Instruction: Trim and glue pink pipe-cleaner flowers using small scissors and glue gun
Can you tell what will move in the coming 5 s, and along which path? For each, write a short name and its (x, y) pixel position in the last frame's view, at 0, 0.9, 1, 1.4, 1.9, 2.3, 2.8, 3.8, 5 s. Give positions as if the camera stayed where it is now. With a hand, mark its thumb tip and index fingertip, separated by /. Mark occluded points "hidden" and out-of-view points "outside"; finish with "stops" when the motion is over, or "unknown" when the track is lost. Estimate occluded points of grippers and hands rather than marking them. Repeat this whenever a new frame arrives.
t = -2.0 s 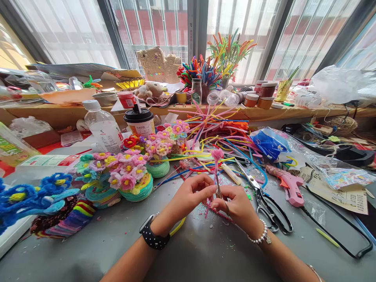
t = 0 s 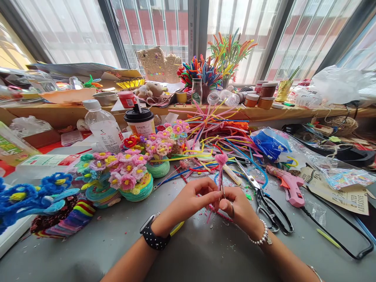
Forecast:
pink pipe-cleaner flower: (219, 173) (218, 172) (219, 172) (218, 169) (213, 167) (219, 172) (228, 172) (220, 163) (218, 163)
small metal scissors: (223, 193) (223, 192) (222, 191) (221, 189) (227, 180) (240, 177) (246, 173) (219, 198) (218, 196)
left hand: (223, 194)/(217, 200) (221, 191)/(216, 197) (221, 190)/(216, 196) (218, 186)/(216, 193) (217, 184)/(211, 184) (221, 193)/(212, 180) (223, 199)/(221, 203) (218, 189)/(216, 197) (219, 189)/(215, 194)
right hand: (220, 204)/(217, 214) (211, 197)/(221, 212) (213, 197)/(219, 212) (216, 199)/(215, 211) (219, 186)/(219, 203) (221, 181)/(219, 185) (226, 175)/(227, 178) (214, 209)/(206, 211) (212, 205)/(210, 218)

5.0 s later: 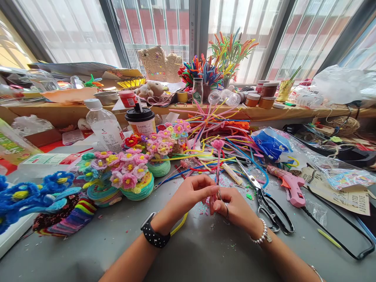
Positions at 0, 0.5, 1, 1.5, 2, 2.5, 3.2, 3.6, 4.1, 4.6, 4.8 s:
right hand: (213, 204)/(211, 217) (223, 208)/(210, 213) (218, 208)/(213, 216) (219, 207)/(210, 213) (214, 210)/(214, 220) (210, 208)/(215, 224) (215, 208)/(214, 224) (218, 212)/(213, 219) (210, 204)/(218, 221) (222, 205)/(213, 218) (220, 209)/(211, 217)

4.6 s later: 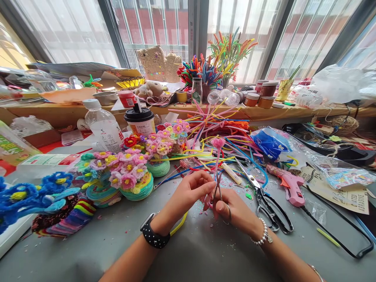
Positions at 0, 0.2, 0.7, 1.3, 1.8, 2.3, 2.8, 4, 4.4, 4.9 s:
pink pipe-cleaner flower: (217, 161) (222, 164) (218, 163) (216, 166) (219, 167) (214, 165) (215, 166) (216, 166) (216, 168) (217, 170)
right hand: (220, 204)/(212, 218) (219, 209)/(210, 217) (212, 201)/(217, 218) (214, 204)/(215, 221) (219, 207)/(210, 220) (211, 206)/(218, 225) (214, 201)/(216, 221) (209, 199)/(217, 220) (211, 205)/(212, 218) (213, 208)/(209, 217)

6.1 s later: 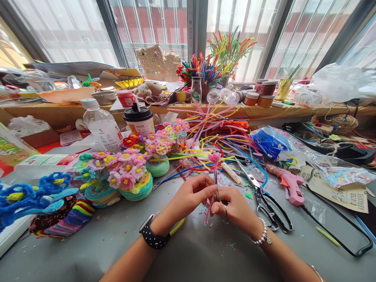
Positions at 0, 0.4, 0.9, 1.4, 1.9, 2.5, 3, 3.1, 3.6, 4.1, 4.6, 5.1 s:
pink pipe-cleaner flower: (215, 172) (213, 171) (214, 173) (214, 176) (213, 172) (218, 173) (213, 172) (213, 172) (213, 175) (214, 171) (197, 159) (199, 168)
small metal scissors: (218, 195) (218, 193) (220, 193) (222, 196) (220, 189) (220, 189) (219, 190) (219, 190) (218, 194) (220, 187) (224, 191) (224, 193)
left hand: (218, 188)/(213, 194) (217, 187)/(211, 194) (220, 189)/(213, 197) (220, 191)/(213, 198) (218, 187)/(212, 193) (218, 188)/(214, 194) (218, 187)/(212, 193) (218, 186)/(211, 193) (220, 191)/(213, 198) (216, 184)/(214, 190) (201, 169)/(202, 174) (203, 172)/(203, 177)
right hand: (213, 207)/(211, 217) (209, 203)/(216, 220) (214, 203)/(220, 221) (221, 205)/(219, 225) (211, 196)/(226, 221) (216, 200)/(211, 212) (209, 198)/(218, 218) (209, 198)/(217, 217) (211, 202)/(215, 217) (210, 195)/(218, 215) (232, 176)/(233, 218) (230, 178)/(233, 220)

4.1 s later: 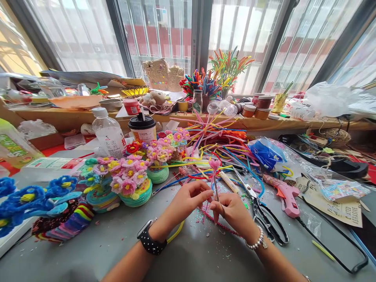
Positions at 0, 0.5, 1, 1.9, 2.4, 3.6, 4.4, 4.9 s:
pink pipe-cleaner flower: (213, 179) (196, 168) (198, 176) (201, 174) (205, 174) (216, 187) (228, 180) (210, 178)
small metal scissors: (217, 196) (221, 200) (221, 201) (236, 183) (235, 181) (232, 187) (240, 183) (239, 188)
left hand: (214, 193)/(211, 199) (200, 177)/(201, 182) (202, 180)/(201, 185) (202, 186)/(202, 192) (208, 186)/(207, 189) (220, 203)/(217, 210) (216, 201)/(211, 203) (215, 196)/(214, 198)
right hand: (208, 203)/(215, 224) (228, 185)/(230, 227) (227, 187)/(229, 229) (245, 184)/(235, 215) (225, 182)/(217, 200) (215, 192)/(216, 200) (224, 183)/(223, 184) (219, 185)/(215, 198)

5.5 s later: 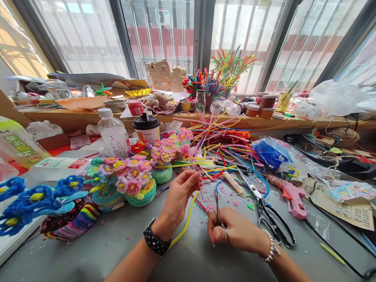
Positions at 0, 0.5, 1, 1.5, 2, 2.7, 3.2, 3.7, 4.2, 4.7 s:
small metal scissors: (218, 213) (214, 225) (214, 225) (213, 226) (212, 225) (213, 225) (213, 223) (215, 218) stops
left hand: (200, 176)/(199, 177) (201, 176)/(200, 177) (203, 176)/(202, 179) (206, 179)/(204, 183) (203, 176)/(202, 180) (207, 179)/(205, 185) (201, 176)/(201, 177) (200, 174)/(201, 173) stops
right hand: (214, 230)/(215, 248) (212, 247)/(221, 276) (213, 249)/(221, 270) (210, 255)/(220, 272) (210, 247)/(224, 274) (215, 252)/(225, 275) (203, 239)/(225, 268) (219, 231)/(218, 280) (224, 234)/outside (223, 236)/(222, 281)

